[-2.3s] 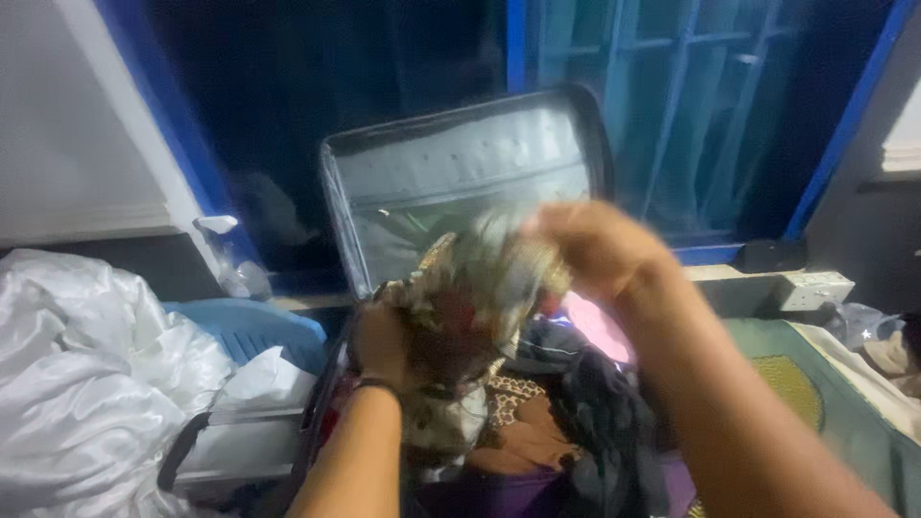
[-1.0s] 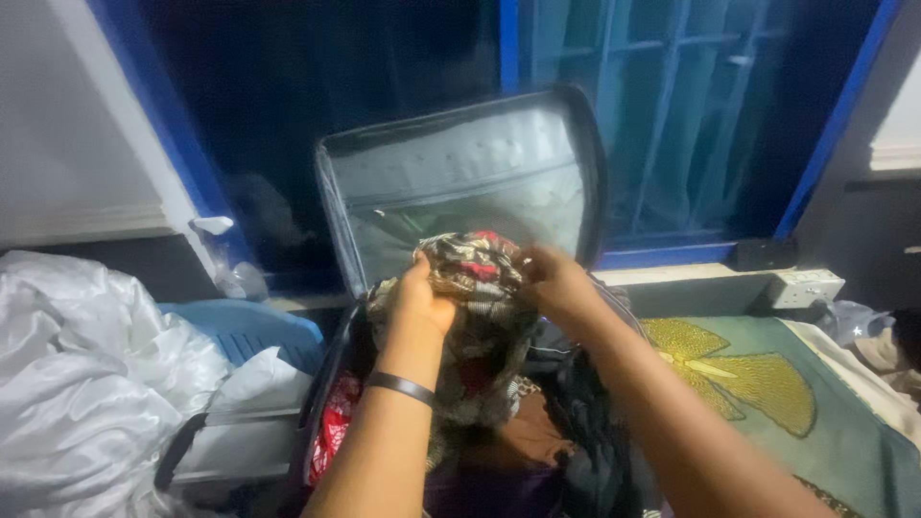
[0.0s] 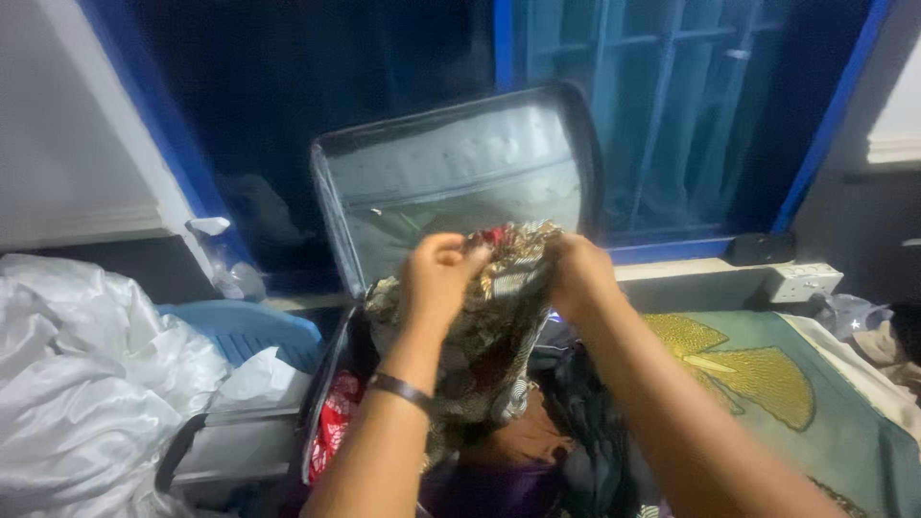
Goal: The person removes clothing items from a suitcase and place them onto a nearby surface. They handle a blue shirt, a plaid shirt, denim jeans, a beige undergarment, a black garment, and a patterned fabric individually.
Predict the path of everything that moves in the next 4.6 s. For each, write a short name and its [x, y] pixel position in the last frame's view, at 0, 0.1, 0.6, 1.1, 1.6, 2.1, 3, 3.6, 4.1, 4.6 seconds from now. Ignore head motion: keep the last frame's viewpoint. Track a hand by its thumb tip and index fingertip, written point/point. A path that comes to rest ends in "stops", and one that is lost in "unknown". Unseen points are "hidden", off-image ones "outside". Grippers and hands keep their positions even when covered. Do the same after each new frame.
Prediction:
beige and red floral patterned garment: [478, 325] [479, 326] [473, 343] [474, 339] [476, 353] [477, 346] [471, 339] [460, 298] [440, 286] [434, 292]
left hand: [477, 255]/[461, 248] [493, 267]/[481, 260] [437, 277]/[442, 277] [440, 264]/[450, 260] [477, 270]/[480, 270] [464, 302]/[456, 298] [453, 275]/[450, 255] [364, 315]/[354, 316] [364, 233]/[376, 230] [349, 201]/[375, 200]
right hand: [552, 241]/[547, 242] [544, 243]/[542, 246] [548, 286]/[542, 290] [528, 259]/[536, 251] [494, 298]/[502, 289] [527, 278]/[531, 278] [497, 288]/[488, 266] [650, 193]/[630, 197] [581, 270]/[568, 277] [568, 275]/[570, 272]

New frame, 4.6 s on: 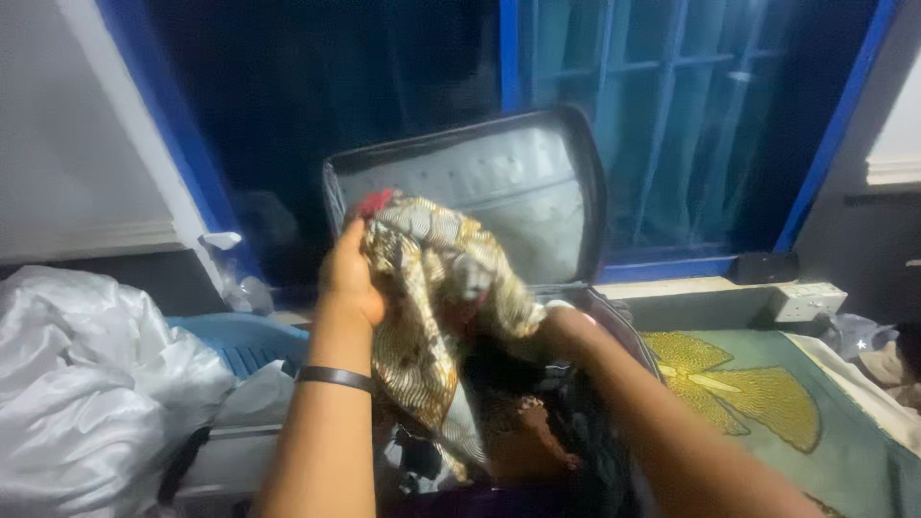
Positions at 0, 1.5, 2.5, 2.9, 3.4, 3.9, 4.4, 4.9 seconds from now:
beige and red floral patterned garment: [439, 309] [451, 366] [470, 374] [471, 381] [451, 394] [464, 396] [483, 373] [512, 404]
left hand: [357, 219]/[383, 217] [507, 288]/[495, 285] [424, 287]/[431, 290] [445, 388]/[436, 378] [417, 353]/[377, 329] [426, 363]/[430, 369] [401, 360]/[383, 351] [506, 345]/[466, 347]
right hand: [573, 293]/[575, 289] [513, 294]/[506, 277] [590, 273]/[576, 283] [572, 292]/[585, 304] [535, 402]/[540, 388] [473, 343]/[478, 352] [511, 262]/[494, 269] [566, 330]/[565, 337]

